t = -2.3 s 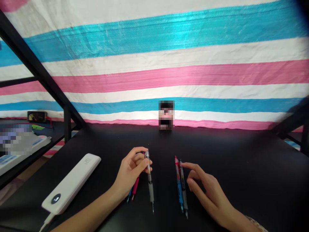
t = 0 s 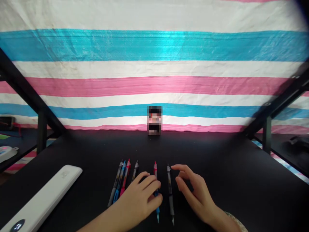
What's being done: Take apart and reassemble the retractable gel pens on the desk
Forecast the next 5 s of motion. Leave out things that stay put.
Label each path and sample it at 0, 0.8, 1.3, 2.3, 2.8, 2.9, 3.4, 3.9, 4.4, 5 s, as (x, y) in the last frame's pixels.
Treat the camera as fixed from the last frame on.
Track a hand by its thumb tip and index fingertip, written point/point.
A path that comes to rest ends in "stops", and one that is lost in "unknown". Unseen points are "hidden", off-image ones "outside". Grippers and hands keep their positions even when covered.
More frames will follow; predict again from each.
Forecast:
red gel pen with blue grip: (156, 190) (154, 191) (153, 181) (154, 180) (154, 179) (156, 177) (159, 173) (157, 176) (155, 179) (153, 178)
left hand: (155, 191)/(161, 196) (151, 191)/(157, 182) (142, 183)/(147, 178) (141, 183)/(149, 178) (139, 181)/(147, 179) (138, 179)/(146, 178) (136, 174)/(143, 177) (137, 175)/(143, 177) (144, 182)/(145, 181) (143, 178)/(143, 177)
right hand: (177, 177)/(172, 170) (168, 191)/(167, 196) (173, 180)/(171, 180) (172, 177)/(174, 187) (172, 176)/(174, 180) (175, 175)/(178, 178) (187, 172)/(191, 173) (183, 174)/(187, 177) (174, 182)/(174, 182) (175, 182)/(174, 185)

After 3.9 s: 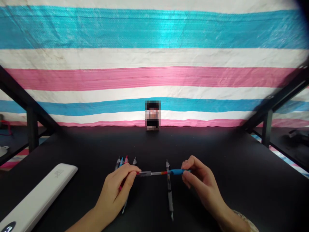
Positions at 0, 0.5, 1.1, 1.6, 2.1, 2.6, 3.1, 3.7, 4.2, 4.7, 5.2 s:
red gel pen with blue grip: (155, 173) (153, 177) (151, 176) (151, 177) (151, 180) (152, 184) (150, 181) (148, 179) (133, 175) (132, 179) (133, 178)
left hand: (134, 173)/(141, 175) (141, 179)/(143, 179) (140, 176)/(140, 175) (143, 177)/(141, 176) (143, 178)/(143, 178) (141, 184)/(145, 186) (143, 180)/(141, 179) (137, 171)/(138, 171) (132, 158)/(127, 146) (133, 158)/(131, 149) (135, 159)/(131, 150)
right hand: (182, 171)/(186, 173) (173, 179)/(173, 179) (174, 179)/(173, 181) (173, 180)/(173, 180) (173, 184)/(180, 197) (172, 183)/(185, 200) (171, 180)/(182, 205) (173, 181)/(176, 212) (175, 177)/(170, 194) (172, 179)/(170, 194) (171, 181)/(171, 193)

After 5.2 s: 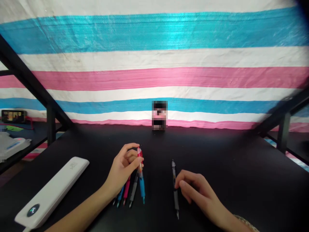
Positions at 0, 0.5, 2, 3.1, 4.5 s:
red gel pen with blue grip: (141, 174) (142, 173) hidden (147, 161) (147, 161)
grey-grip black gel pen: (175, 188) (175, 188) (168, 179) (164, 172) (162, 170)
left hand: (142, 156)/(139, 147) (143, 155)/(140, 148) (164, 177)/(173, 179) (156, 179)/(159, 173) (148, 171)/(151, 169)
right hand: (178, 179)/(177, 191) (177, 181)/(178, 193) (181, 172)/(179, 176) (178, 174)/(181, 183) (180, 167)/(183, 180)

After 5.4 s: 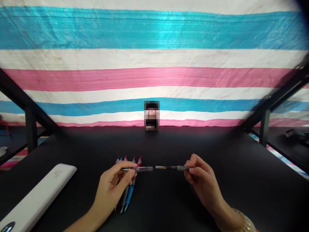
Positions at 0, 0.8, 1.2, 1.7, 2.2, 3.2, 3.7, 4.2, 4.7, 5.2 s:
grey-grip black gel pen: (157, 168) (152, 176) (152, 174) (151, 173) (151, 174) (145, 176) (140, 186) (136, 190) (138, 189) (141, 181)
left hand: (133, 170)/(136, 167) (139, 176)/(143, 174) (138, 175)/(142, 172) (137, 173)/(141, 170) (137, 174)/(141, 171) (139, 174)/(138, 167) (136, 163)/(133, 153) (138, 163)/(137, 157) (140, 160)/(139, 156) (143, 152)/(139, 147)
right hand: (189, 170)/(192, 168) (176, 174)/(178, 185) (174, 178)/(171, 179) (172, 178)/(171, 174) (173, 177)/(175, 183) (167, 177)/(177, 200) (173, 172)/(167, 181) (170, 173)/(167, 181) (169, 171)/(168, 178) (171, 171)/(170, 179)

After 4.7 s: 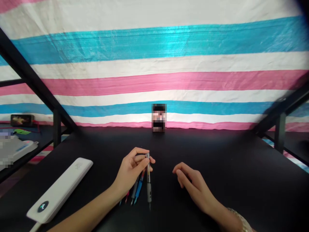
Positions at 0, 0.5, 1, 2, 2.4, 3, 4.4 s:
grey-grip clear gel pen: (135, 188) (135, 188) (135, 188) (150, 164) (164, 166) (167, 183) (167, 183)
red gel pen with blue grip: (141, 180) (141, 180) (141, 180) (154, 165) (169, 167) (171, 183) (171, 183)
grey-grip black gel pen: (149, 179) (151, 172) (148, 176) (158, 166) (173, 175) (175, 184) (175, 184)
grey-grip dark gel pen: (128, 159) (128, 159) (128, 159) (138, 167) (151, 174) stops
blue gel pen: (121, 202) (121, 202) (121, 202) (142, 165) (156, 169) (160, 184) (160, 184)
pink gel pen: (127, 195) (127, 195) (127, 195) (146, 162) (160, 165) (163, 183) (163, 183)
left hand: (149, 157)/(147, 154) (152, 149)/(148, 145) (157, 160)/(156, 153) (154, 208)/(164, 183) (174, 209)/(182, 184) (176, 210)/(180, 184) (145, 173)/(157, 177)
right hand: (176, 168)/(174, 176) (178, 168)/(176, 177) (177, 169)/(176, 176) (174, 155)/(168, 149) (173, 134)/(159, 126) (174, 136)/(169, 123) (177, 137)/(172, 125)

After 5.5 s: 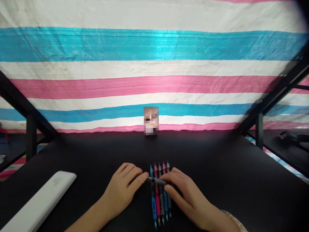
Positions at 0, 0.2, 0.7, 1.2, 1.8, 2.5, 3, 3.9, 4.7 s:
grey-grip dark gel pen: (148, 179) (149, 180) (151, 180) (152, 173) (151, 171) (150, 169) (150, 169) (153, 163) (151, 169)
left hand: (140, 177)/(148, 176) (144, 181)/(149, 177) (141, 186)/(145, 186) (142, 184)/(146, 178) (139, 178)/(142, 176) (136, 176)/(140, 173) (136, 175)/(140, 173) (130, 170)/(133, 168) (139, 176)/(141, 175)
right hand: (165, 185)/(161, 187) (164, 184)/(164, 193) (170, 180)/(172, 192) (171, 178)/(172, 187) (172, 175)/(174, 187) (171, 170)/(176, 183) (171, 168)/(175, 184) (184, 170)/(187, 170) (172, 177)/(173, 178)

